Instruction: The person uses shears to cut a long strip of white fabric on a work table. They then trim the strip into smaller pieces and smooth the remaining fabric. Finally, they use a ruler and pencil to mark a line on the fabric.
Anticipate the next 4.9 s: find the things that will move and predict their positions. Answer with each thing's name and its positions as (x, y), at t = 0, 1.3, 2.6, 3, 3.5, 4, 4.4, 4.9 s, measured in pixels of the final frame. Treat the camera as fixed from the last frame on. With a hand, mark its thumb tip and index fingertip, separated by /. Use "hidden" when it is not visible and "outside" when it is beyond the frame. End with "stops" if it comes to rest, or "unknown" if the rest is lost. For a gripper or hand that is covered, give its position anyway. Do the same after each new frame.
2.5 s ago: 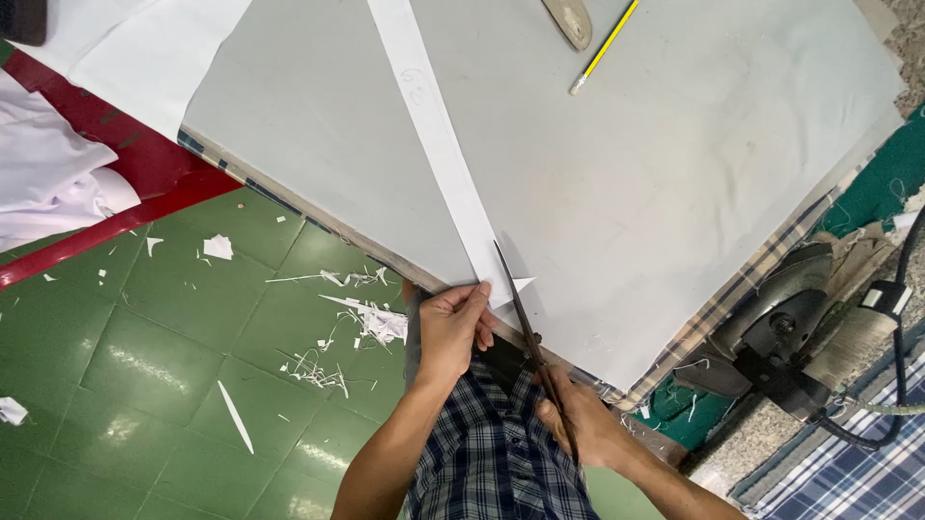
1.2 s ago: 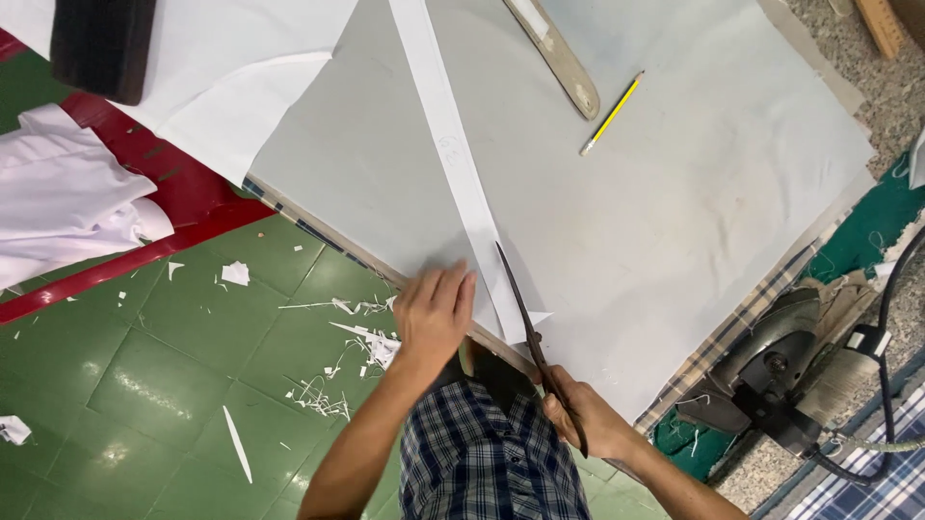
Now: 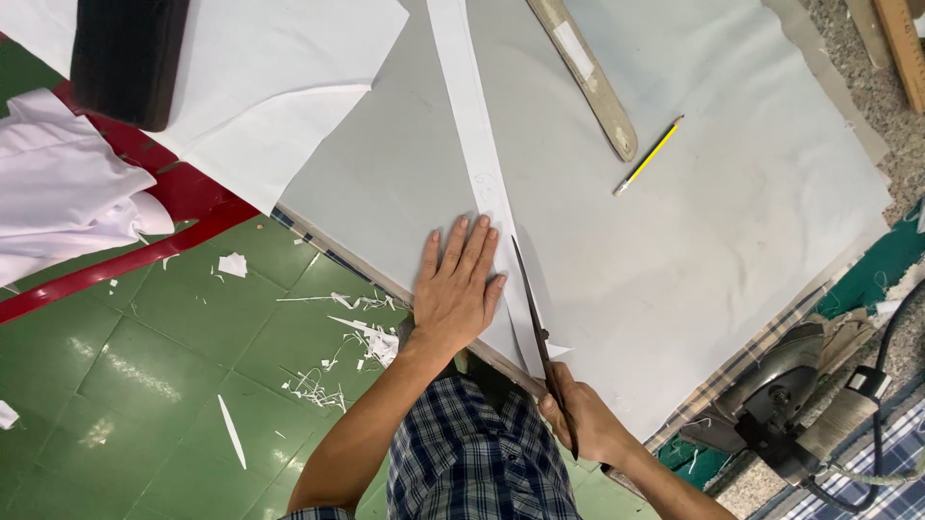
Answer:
large dark metal shears: (542, 338) (528, 302) (510, 231) (509, 234) (505, 229) (499, 198) (497, 189) (503, 184)
left hand: (505, 275)/(496, 227) (484, 196)/(471, 137) (478, 193)/(462, 133) (457, 81)/(458, 11) (460, 79)/(461, 11) (462, 84)/(458, 9) (460, 82)/(457, 7) (463, 88)/(449, 5)
right hand: (537, 396)/(537, 388) (526, 356)/(525, 361) (500, 280)/(501, 290) (505, 284)/(501, 295) (494, 275)/(495, 286) (487, 247)/(496, 258) (484, 233)/(491, 247) (496, 229)/(493, 242)

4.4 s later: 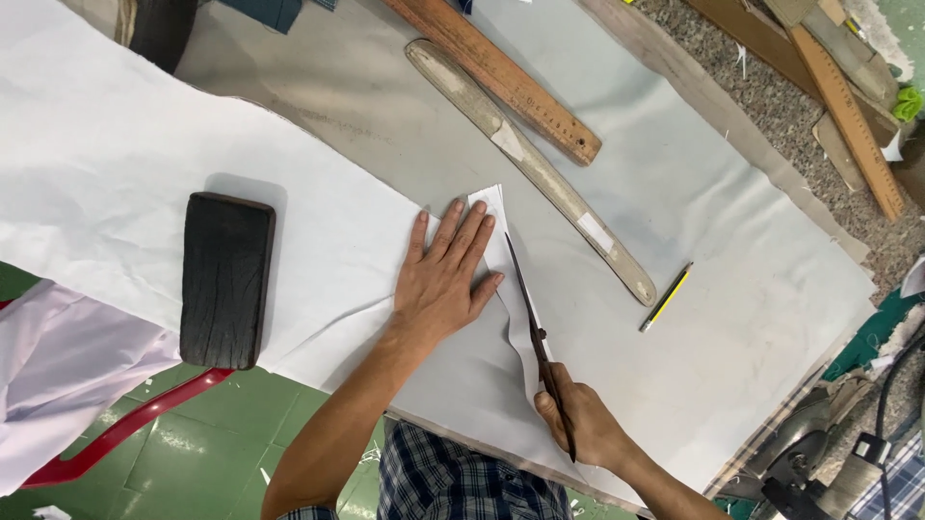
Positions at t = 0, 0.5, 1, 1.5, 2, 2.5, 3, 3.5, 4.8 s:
large dark metal shears: (539, 341) (546, 344) (533, 309) (536, 306) (543, 302) (563, 294) (816, 442) (826, 483) outside
long white fabric strip: (522, 326) (522, 326) (522, 326) (522, 326) (522, 326) (522, 326) (892, 354) (651, 467) (726, 517)
left hand: (502, 274)/(493, 214) (505, 277)/(485, 211) (503, 274)/(485, 211) (505, 275)/(486, 211) (505, 274)/(485, 210) (513, 265)/(477, 195) (896, 408)/(881, 406) (689, 517)/(735, 496) outside/(817, 502)
right hand: (537, 393)/(540, 391) (552, 402)/(542, 390) (529, 364)/(531, 358) (537, 358)/(540, 353) (550, 357)/(553, 358) (560, 363)/(561, 355) (755, 512)/(732, 477) (710, 511)/(745, 476) outside

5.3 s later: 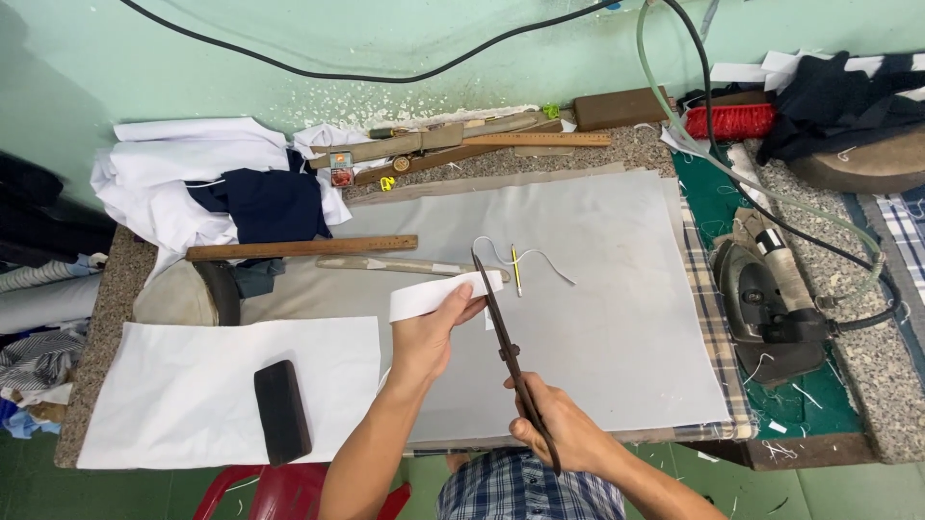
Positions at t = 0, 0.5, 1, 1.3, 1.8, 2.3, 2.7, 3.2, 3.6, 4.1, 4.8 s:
large dark metal shears: (510, 357) (509, 354) (508, 355) (508, 350) (506, 339) stops
left hand: (466, 286)/(474, 277) (452, 288)/(456, 282) (450, 290)/(447, 300) (458, 296)/(456, 302) stops
right hand: (511, 421)/(503, 393) (509, 415)/(504, 397) (510, 413)/(507, 396) (500, 419)/(493, 367) (494, 409)/(492, 356) (496, 406)/(502, 375) (496, 404)/(505, 376) (497, 409)/(501, 375) (498, 402)/(503, 379) stops

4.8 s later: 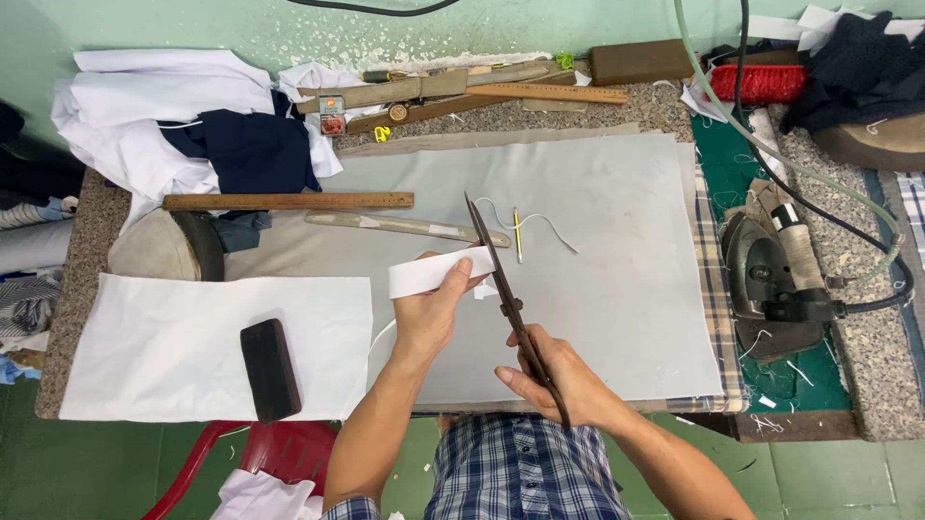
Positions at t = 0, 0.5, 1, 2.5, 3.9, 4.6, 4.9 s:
large dark metal shears: (513, 309) (514, 310) (516, 310) (523, 310) (530, 312) stops
long white fabric strip: (425, 273) (423, 273) (422, 269) (423, 261) (424, 251) stops
right hand: (500, 374)/(508, 352) (503, 371)/(511, 352) (507, 370)/(516, 351) (526, 369)/(529, 354) (537, 368)/(539, 353) (543, 371)/(542, 356) (545, 370)/(543, 358)

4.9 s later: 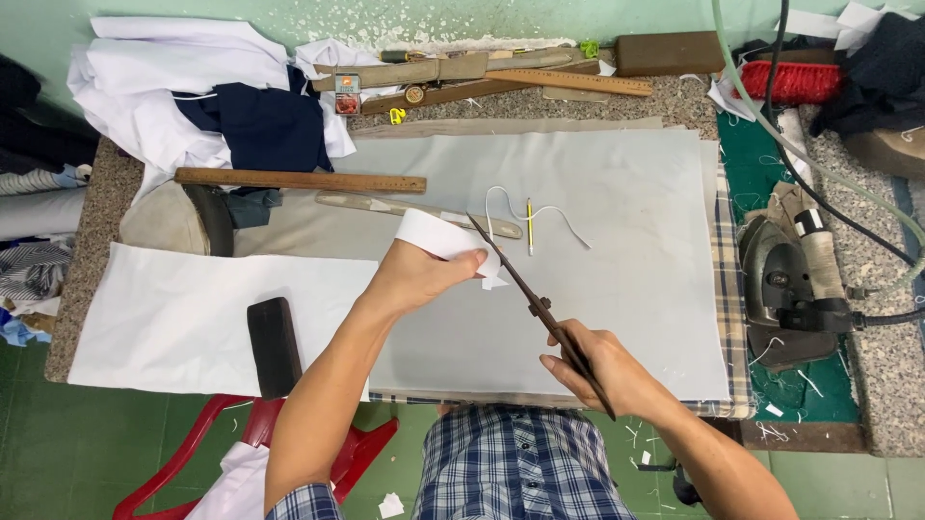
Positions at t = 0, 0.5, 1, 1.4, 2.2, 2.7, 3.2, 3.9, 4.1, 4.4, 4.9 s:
large dark metal shears: (542, 311) (543, 311) (542, 312) (543, 312) (573, 247) (593, 282) (556, 218) (502, 323) stops
long white fabric strip: (435, 235) (435, 234) (435, 232) (436, 230) (482, 282) (444, 292) (510, 313) (462, 262) (461, 254) stops
left hand: (481, 263)/(474, 263) (476, 264)/(472, 261) (475, 269)/(478, 264) (478, 268)/(481, 262) (529, 302)/(524, 300) (368, 242)/(377, 240) (510, 332)/(503, 289) (451, 256)/(454, 275) (444, 245)/(448, 267) stops
right hand: (551, 365)/(550, 353) (554, 366)/(551, 355) (556, 368)/(553, 357) (557, 367)/(555, 355) (531, 312)/(548, 288) (566, 332)/(589, 318) (516, 311)/(535, 269) (518, 409)/(488, 356) (511, 394)/(496, 361) (506, 388)/(500, 358) (503, 383)/(502, 356)

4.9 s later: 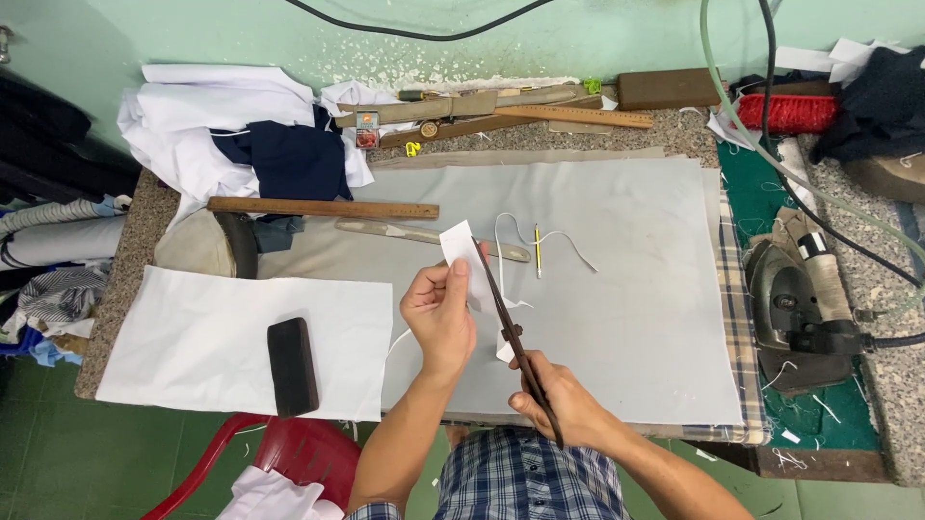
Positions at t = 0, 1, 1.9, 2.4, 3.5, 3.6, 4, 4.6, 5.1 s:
long white fabric strip: (473, 273) (471, 280) (479, 289) (478, 290) (488, 298) stops
left hand: (459, 266)/(462, 282) (452, 264)/(462, 275) (465, 276)/(469, 291) (465, 274)/(468, 291) (476, 279)/(477, 295) (476, 280)/(477, 296) (477, 281)/(477, 296) (479, 282)/(477, 287) (480, 283)/(478, 289)
right hand: (510, 397)/(510, 373) (510, 398)/(512, 379) (503, 398)/(506, 365) (503, 392)/(508, 367) (496, 402)/(497, 350) (496, 395)/(504, 362) (499, 390)/(510, 366) (509, 391)/(515, 371) (514, 391)/(519, 370)

